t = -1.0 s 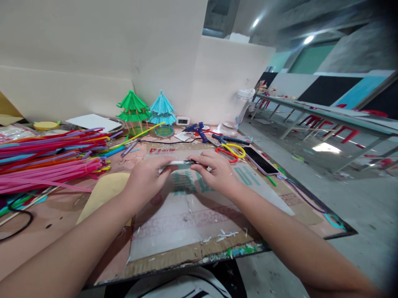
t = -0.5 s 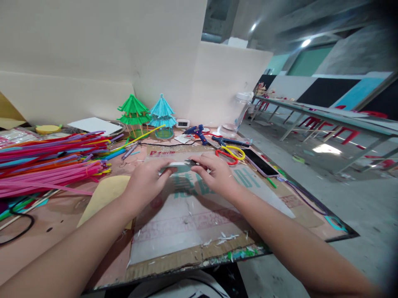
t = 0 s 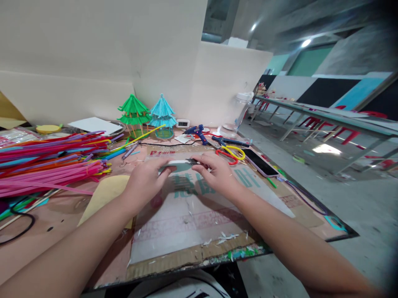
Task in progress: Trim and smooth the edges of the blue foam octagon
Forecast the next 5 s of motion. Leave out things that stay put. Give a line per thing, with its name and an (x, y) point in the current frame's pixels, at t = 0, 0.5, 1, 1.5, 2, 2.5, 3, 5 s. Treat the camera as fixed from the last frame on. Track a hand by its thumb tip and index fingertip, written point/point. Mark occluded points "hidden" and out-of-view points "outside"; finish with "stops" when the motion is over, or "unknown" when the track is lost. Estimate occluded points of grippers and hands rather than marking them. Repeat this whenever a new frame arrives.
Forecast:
light blue foam octagon: (180, 165) (161, 152) (154, 143) (153, 142) (155, 150) (166, 158) (175, 165) (189, 171)
small craft knife: (195, 162) (192, 171) (203, 163) (203, 161) (205, 165) stops
left hand: (170, 166)/(174, 162) (153, 153)/(156, 148) (143, 145)/(145, 142) (142, 145)/(144, 142) (147, 149)/(149, 147) (160, 161)/(162, 156) (169, 165)/(171, 162) unknown
right hand: (192, 165)/(190, 159) (191, 176)/(190, 165) (204, 166)/(203, 160) (206, 164)/(204, 158) (217, 159)/(222, 163) (218, 159)/(216, 157) (203, 160)/(199, 156) (179, 178)/(171, 167)

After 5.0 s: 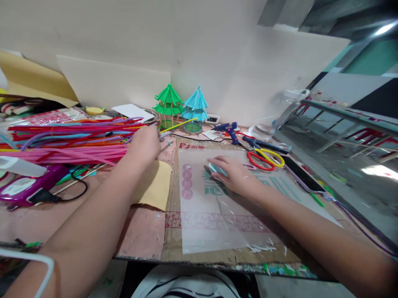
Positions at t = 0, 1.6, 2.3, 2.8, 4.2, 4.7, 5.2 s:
light blue foam octagon: (216, 169) (228, 168) (228, 168) (228, 168) (228, 168) (228, 168) (220, 170)
lavender pen: hidden (220, 169) (197, 175) (198, 174) (200, 138) (192, 138) (162, 141)
right hand: (210, 175)/(203, 162) (188, 163)/(188, 173) (176, 180)/(184, 184) (177, 180)/(185, 184) (191, 154)/(188, 154) (196, 152)/(191, 146) (232, 170)/(229, 159)

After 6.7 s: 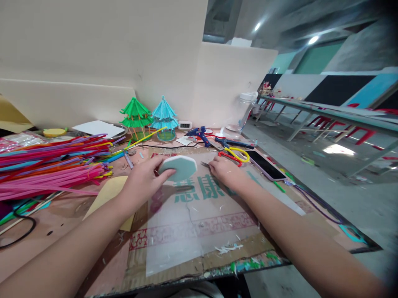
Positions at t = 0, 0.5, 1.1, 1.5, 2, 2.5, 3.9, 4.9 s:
light blue foam octagon: (178, 168) (169, 162) (181, 166) (182, 169) (183, 171) (182, 169) (183, 173) (182, 165)
small craft knife: (207, 166) (212, 153) (202, 164) (198, 165) (197, 168) (200, 163) (195, 172) (205, 166)
left hand: (173, 170)/(172, 163) (162, 161)/(160, 160) (167, 172)/(174, 163) (167, 175)/(177, 168) (168, 175)/(177, 169) (168, 175)/(177, 167) (167, 174)/(177, 171) (175, 167)/(177, 164)
right hand: (210, 166)/(210, 169) (211, 156)/(208, 152) (201, 168)/(196, 160) (199, 171)/(193, 163) (197, 173)/(191, 167) (201, 167)/(195, 160) (195, 175)/(190, 168) (196, 169)/(194, 166)

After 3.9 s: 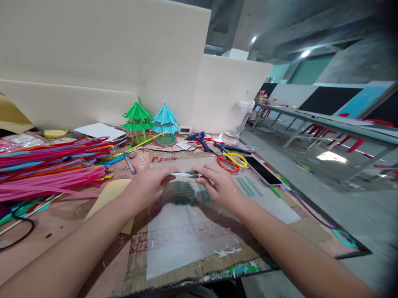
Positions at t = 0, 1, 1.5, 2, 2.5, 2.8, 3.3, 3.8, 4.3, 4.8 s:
light blue foam octagon: (183, 176) (182, 168) (183, 171) (183, 171) (183, 168) (182, 169) (182, 172) stops
small craft knife: (197, 175) (206, 170) (204, 174) (204, 173) (205, 171) (204, 172) (200, 168) (197, 172) stops
left hand: (168, 177)/(178, 174) (176, 171)/(178, 168) (175, 165)/(173, 173) (176, 169)/(175, 168) (176, 168)/(173, 167) (176, 171)/(173, 168) (171, 176)/(170, 177) stops
right hand: (196, 179)/(191, 172) (197, 173)/(195, 170) (196, 173)/(198, 180) (196, 172)/(198, 179) (198, 171)/(197, 176) (197, 172)/(195, 174) (201, 172)/(195, 164) (198, 176)/(193, 168) stops

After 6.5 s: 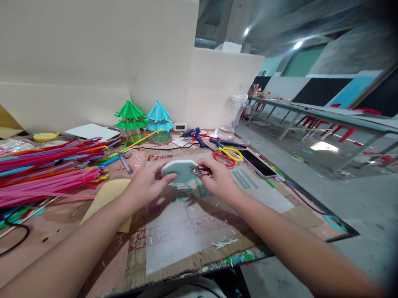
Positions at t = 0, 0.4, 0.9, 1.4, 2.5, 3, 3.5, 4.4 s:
small craft knife: (201, 171) (198, 170) (195, 163) (200, 164) (197, 159) (202, 167) (198, 161) (189, 167)
left hand: (174, 173)/(174, 169) (172, 170)/(173, 172) (169, 170)/(169, 169) (167, 164)/(167, 170) (165, 168)/(167, 165) (170, 168)/(172, 164) (168, 168)/(169, 165) (167, 173)/(172, 168)
right hand: (198, 172)/(192, 170) (194, 173)/(189, 166) (197, 165)/(191, 162) (192, 169)/(191, 159) (197, 164)/(193, 157) (194, 168)/(194, 170) (195, 166)/(192, 161) (192, 170)/(186, 164)

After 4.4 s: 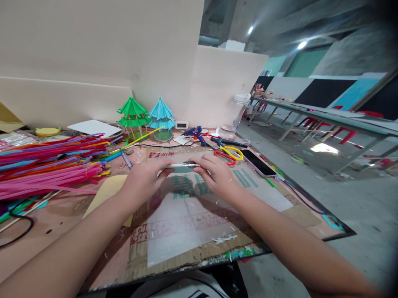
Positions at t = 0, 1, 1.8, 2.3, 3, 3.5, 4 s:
small craft knife: (191, 165) (198, 160) (194, 163) (193, 163) (195, 165) (195, 166) (193, 163)

